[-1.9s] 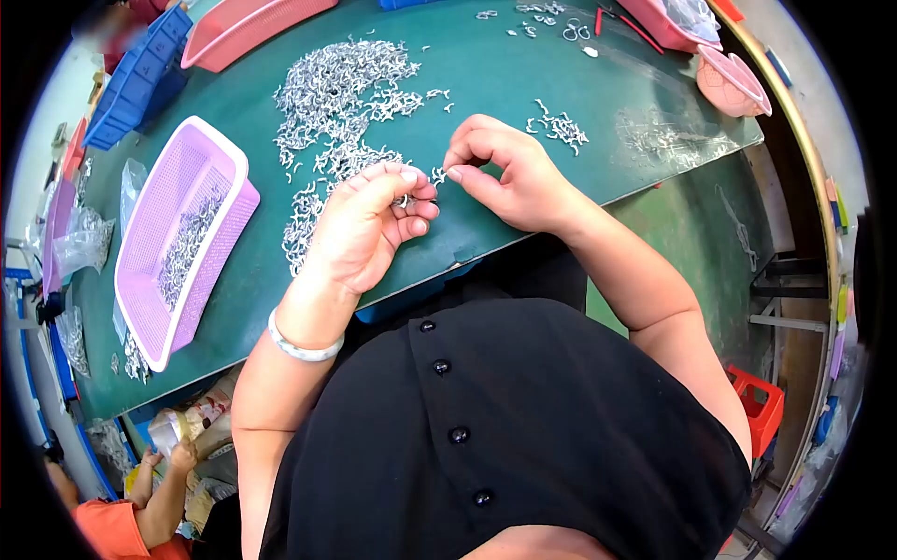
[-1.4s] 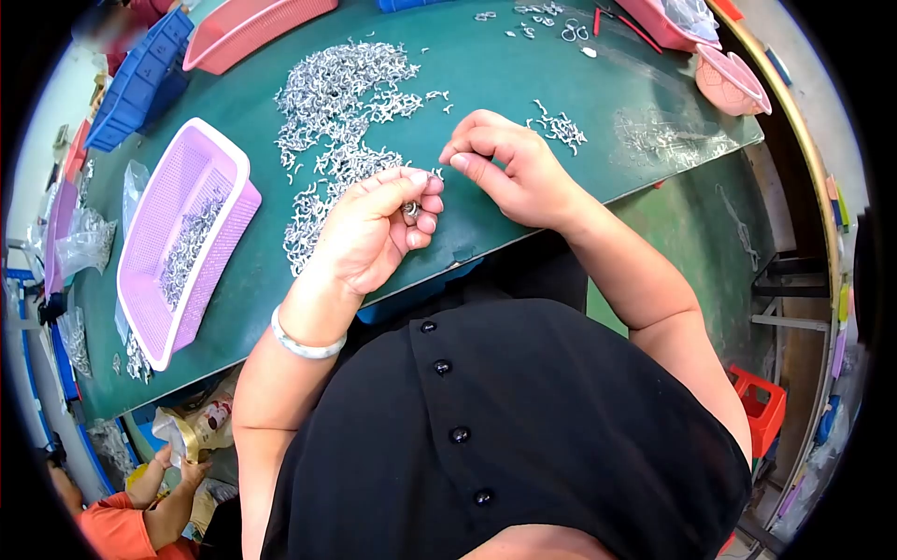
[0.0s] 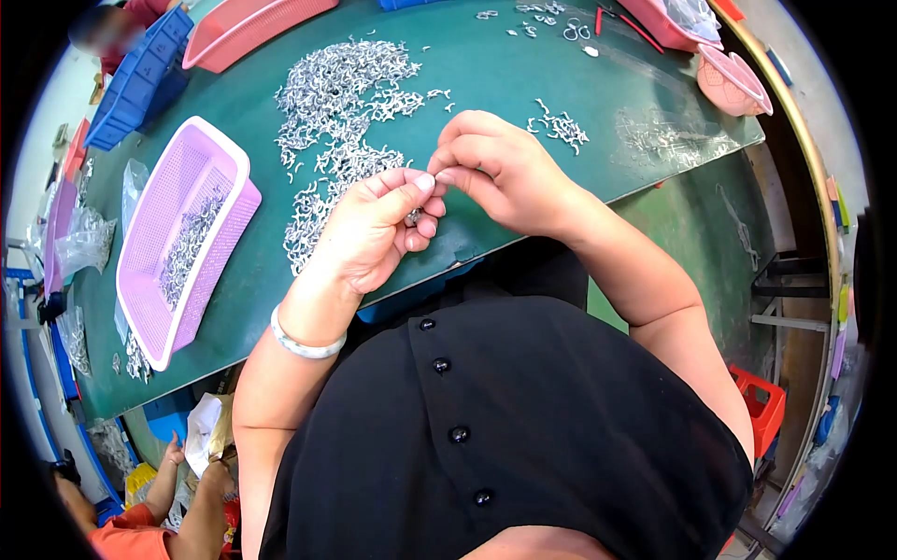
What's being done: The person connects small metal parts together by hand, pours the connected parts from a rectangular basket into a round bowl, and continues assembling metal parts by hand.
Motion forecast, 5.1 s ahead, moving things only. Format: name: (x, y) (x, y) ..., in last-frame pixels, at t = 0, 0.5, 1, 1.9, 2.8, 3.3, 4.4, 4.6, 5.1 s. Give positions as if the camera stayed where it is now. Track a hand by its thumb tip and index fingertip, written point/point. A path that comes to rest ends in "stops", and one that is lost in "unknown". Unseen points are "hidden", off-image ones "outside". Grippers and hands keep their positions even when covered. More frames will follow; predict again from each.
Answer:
handful of small metal parts: (413, 217) (410, 216) (404, 203) (399, 204) (403, 214) (377, 206) (366, 205) (364, 204) (372, 214)
left hand: (426, 176)/(437, 186) (424, 177)/(433, 182) (414, 177)/(410, 173) (405, 171)/(410, 178) (414, 173)/(417, 184) (374, 177)/(383, 176) (360, 180)/(368, 179) (361, 178)/(370, 171) (379, 185)/(387, 177)
right hand: (449, 170)/(442, 165) (453, 179)/(440, 169) (459, 171)/(458, 170) (452, 172)/(444, 165) (438, 176)/(439, 175) (439, 198)/(439, 191) (444, 185)/(434, 179) (442, 181)/(427, 173) (443, 178)/(444, 172)

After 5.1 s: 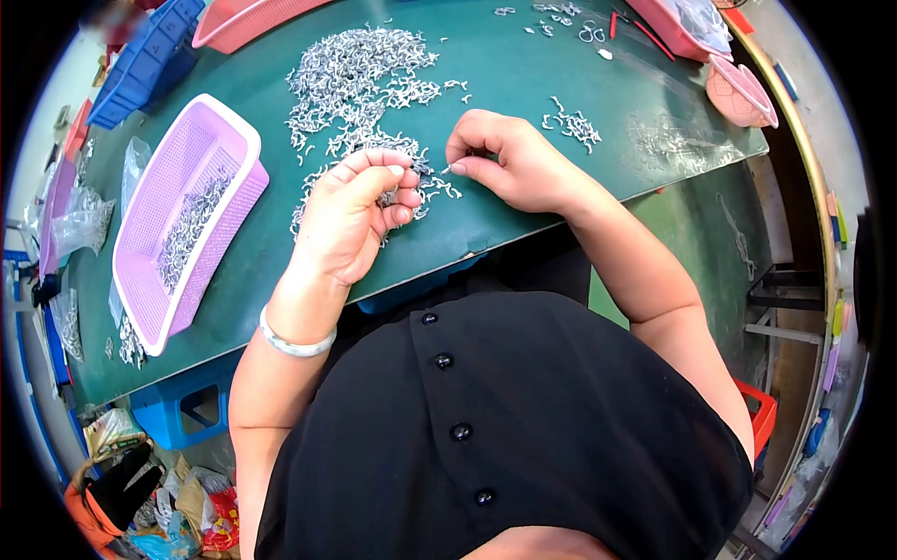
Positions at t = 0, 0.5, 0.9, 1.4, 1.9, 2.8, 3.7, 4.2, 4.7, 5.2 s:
handful of small metal parts: (387, 197) (393, 196) (399, 194) (408, 201) (413, 200) (146, 199) hidden hidden hidden hidden
small curved metal piece: (444, 171) (438, 168) (417, 160) hidden hidden hidden hidden hidden hidden hidden
left hand: (396, 168)/(405, 161) (427, 163)/(430, 168) (404, 151)/(417, 156) (412, 162)/(421, 165) (410, 163)/(420, 169) (131, 169)/(146, 155) (380, 221)/(388, 200) (391, 213)/(390, 212) (377, 213)/(378, 217) (373, 220)/(385, 227)
right hand: (461, 166)/(462, 160) (449, 169)/(447, 171) (459, 165)/(450, 162) (461, 168)/(460, 163) (461, 170)/(460, 168) (434, 211)/(432, 205) (438, 204)/(434, 199) (430, 202)/(429, 197) (409, 215)/(408, 201) (412, 207)/(409, 197)

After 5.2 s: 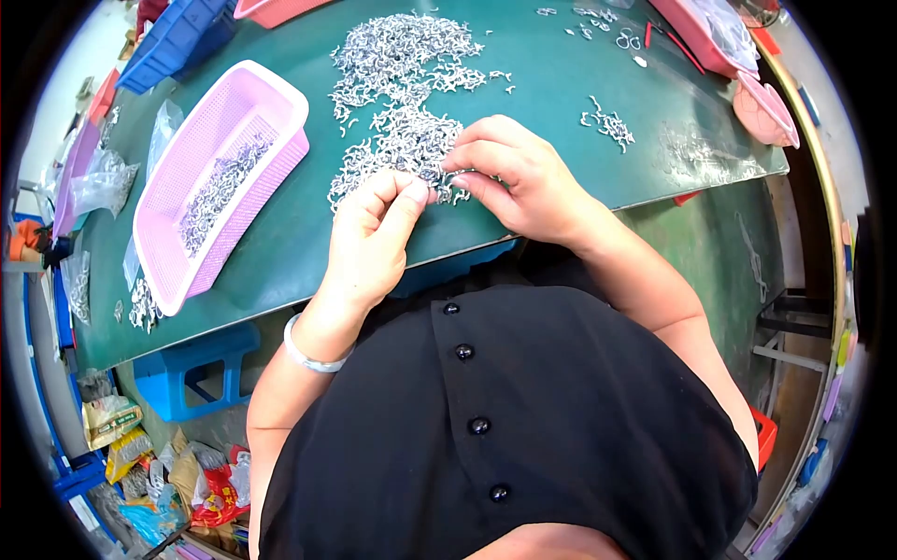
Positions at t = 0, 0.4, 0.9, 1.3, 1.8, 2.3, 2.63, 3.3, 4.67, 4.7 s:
left hand: (421, 190)/(431, 199) (415, 222)/(413, 226) (421, 213)/(433, 209) (435, 204)/(443, 214) (423, 199)/(433, 208) (424, 200)/(431, 205) (423, 204)/(434, 200) (428, 202)/(435, 198) (436, 190)/(452, 189) (436, 190)/(452, 190)
right hand: (461, 181)/(460, 170) (482, 193)/(476, 189) (465, 199)/(464, 192) (455, 207)/(451, 197) (458, 194)/(448, 181) (458, 197)/(442, 154) (458, 191)/(443, 154) (461, 193)/(446, 165) (462, 183)/(456, 180) (464, 182)/(457, 179)

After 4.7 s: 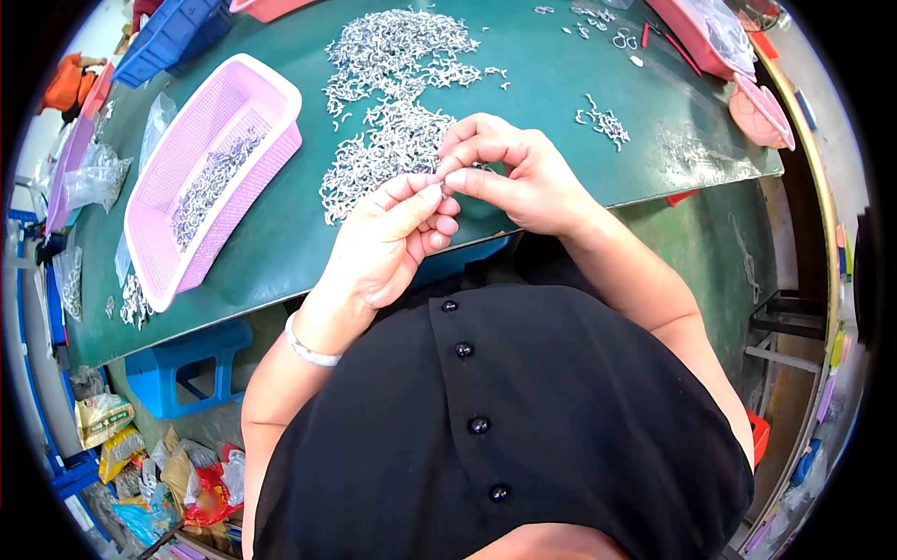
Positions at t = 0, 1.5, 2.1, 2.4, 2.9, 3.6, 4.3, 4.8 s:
left hand: (429, 185)/(445, 185) (430, 187)/(437, 193) (423, 199)/(425, 195) (423, 199)/(429, 187) (429, 186)/(439, 185) stops
right hand: (457, 177)/(450, 174) (482, 171)/(472, 147) (476, 178)/(473, 168) (476, 178)/(473, 169) (464, 171)/(463, 162) (470, 167)/(467, 162) (476, 165)/(470, 160) (482, 177)/(480, 174)

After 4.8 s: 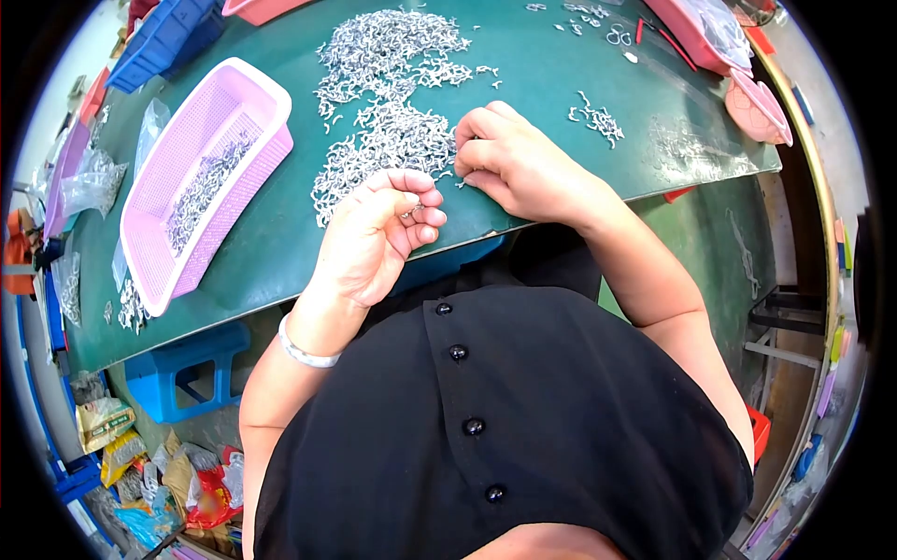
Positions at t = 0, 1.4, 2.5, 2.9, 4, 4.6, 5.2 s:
left hand: (410, 196)/(424, 184) (415, 178)/(416, 183) (418, 164)/(430, 153) (425, 167)/(427, 153) (152, 135)/(157, 129) (429, 177)/(446, 196) (436, 174)/(446, 193)
right hand: (473, 177)/(471, 174) (469, 173)/(465, 163) (452, 157)/(459, 149) (452, 160)/(455, 152) (490, 170)/(485, 164) (473, 178)/(473, 170) (490, 162)/(483, 141)

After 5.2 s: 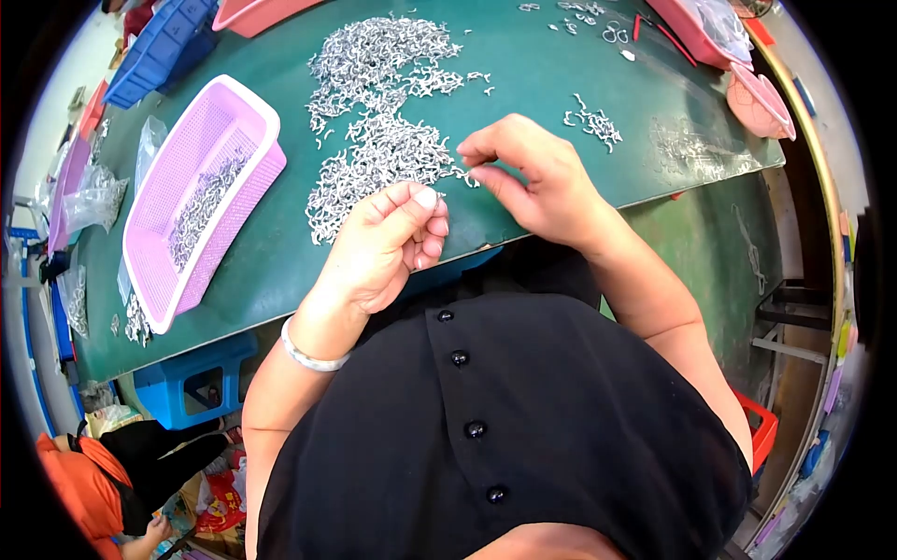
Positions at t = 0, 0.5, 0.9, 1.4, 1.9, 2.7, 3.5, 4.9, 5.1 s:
left hand: (425, 191)/(435, 210) (427, 201)/(423, 207) (425, 204)/(432, 188) (419, 205)/(437, 189) (453, 184)/(463, 194) (411, 184)/(427, 193) (439, 192)/(447, 204) (418, 201)/(417, 200) (413, 198)/(423, 182)
right hand: (480, 177)/(471, 156) (487, 185)/(482, 174) (489, 177)/(485, 173) (489, 174)/(492, 172) (481, 179)/(481, 182) (540, 139)/(537, 131) (462, 195)/(461, 188) (470, 174)/(473, 170) (469, 175)/(475, 171)

